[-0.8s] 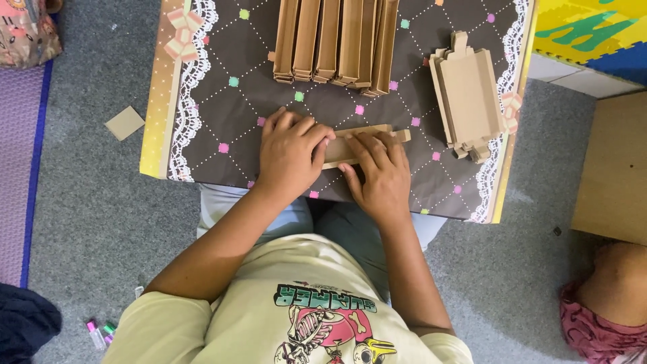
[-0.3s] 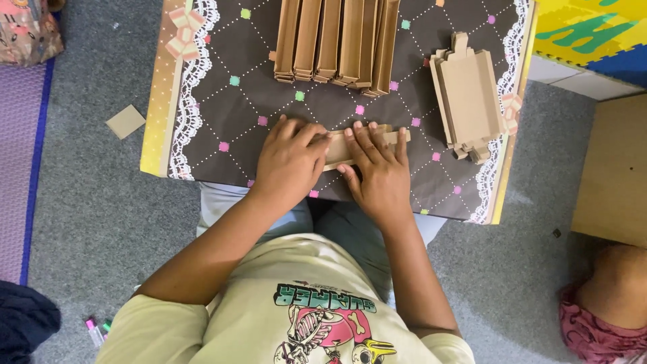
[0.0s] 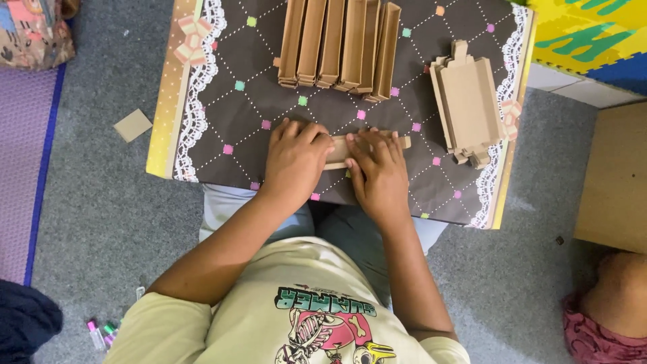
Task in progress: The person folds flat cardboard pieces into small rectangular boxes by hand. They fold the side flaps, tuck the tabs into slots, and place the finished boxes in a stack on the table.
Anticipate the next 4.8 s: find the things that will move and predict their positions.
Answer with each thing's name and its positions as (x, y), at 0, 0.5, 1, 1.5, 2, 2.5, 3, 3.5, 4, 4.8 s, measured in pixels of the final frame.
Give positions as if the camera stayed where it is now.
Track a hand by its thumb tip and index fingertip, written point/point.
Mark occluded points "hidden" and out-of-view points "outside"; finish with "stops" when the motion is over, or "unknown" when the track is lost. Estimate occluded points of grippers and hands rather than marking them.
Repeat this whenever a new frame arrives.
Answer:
narrow brown cardboard box blank: (345, 151) (345, 161) (346, 161) (347, 162) (347, 162) (343, 165) (336, 152) (336, 151) (340, 159) (338, 171)
left hand: (331, 147)/(328, 145) (330, 158)/(333, 152) (322, 159)/(328, 160) (315, 186)/(329, 166) (317, 178)/(341, 150) (304, 157)/(308, 108) (341, 141)/(348, 123) (338, 152)/(341, 97) (341, 158)/(355, 110) (347, 163)/(361, 141)
right hand: (347, 158)/(348, 138) (359, 158)/(351, 147) (370, 159)/(363, 154) (371, 168)/(364, 164) (365, 170)/(359, 155) (354, 164)/(361, 160) (344, 168)/(353, 158) (355, 152)/(365, 125) (364, 149)/(368, 124) (365, 148)/(399, 117)

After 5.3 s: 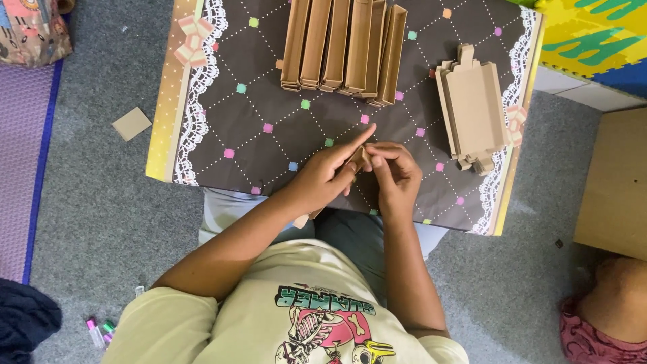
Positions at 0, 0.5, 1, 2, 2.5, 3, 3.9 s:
narrow brown cardboard box blank: (337, 180) (335, 183) (334, 183) (336, 184) (336, 136) (369, 176) (343, 184)
left hand: (348, 168)/(372, 129) (356, 156)/(373, 140) (356, 156)/(374, 141) (358, 154)/(379, 134) (337, 140)/(361, 129) (367, 183)/(358, 195) (352, 171)/(362, 147)
right hand: (372, 155)/(369, 149) (364, 156)/(371, 147) (364, 157)/(372, 149) (376, 156)/(377, 152) (351, 163)/(364, 168) (375, 168)/(413, 147) (366, 169)/(384, 155)

